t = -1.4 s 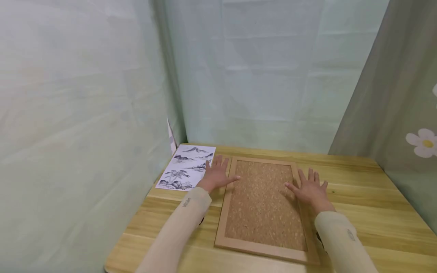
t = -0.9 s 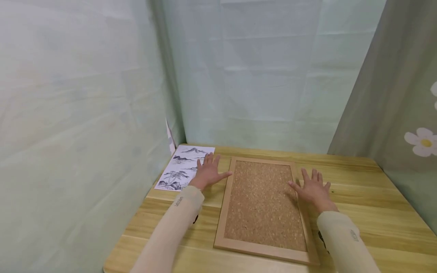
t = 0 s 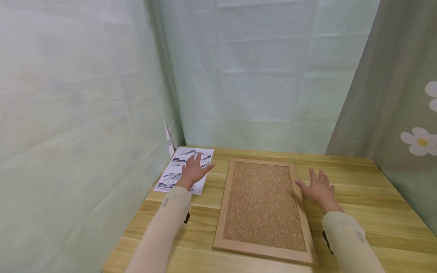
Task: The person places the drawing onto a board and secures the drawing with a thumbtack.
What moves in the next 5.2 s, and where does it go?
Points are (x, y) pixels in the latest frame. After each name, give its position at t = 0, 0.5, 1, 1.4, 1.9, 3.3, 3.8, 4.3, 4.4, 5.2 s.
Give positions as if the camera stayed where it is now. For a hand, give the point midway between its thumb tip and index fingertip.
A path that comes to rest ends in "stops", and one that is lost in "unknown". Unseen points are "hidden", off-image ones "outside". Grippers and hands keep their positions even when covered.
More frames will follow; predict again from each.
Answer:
left hand: (198, 159) (184, 158) (167, 162) (160, 169) (157, 175) (159, 185) stops
right hand: (297, 175) (303, 174) (310, 172) (316, 173) (323, 175) (331, 189) (328, 191) stops

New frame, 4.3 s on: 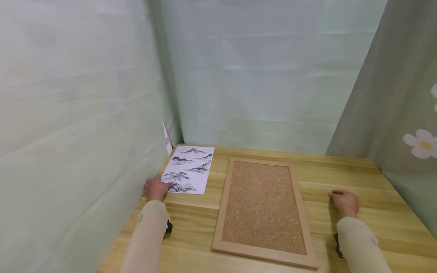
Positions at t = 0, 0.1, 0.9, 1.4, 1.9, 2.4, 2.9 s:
ink landscape drawing on white paper: (188, 168) (188, 168) (188, 168) (187, 169) (188, 169) (192, 170) (195, 156)
left hand: (158, 185) (158, 185) (159, 184) (159, 185) (158, 184) (158, 180) (162, 171)

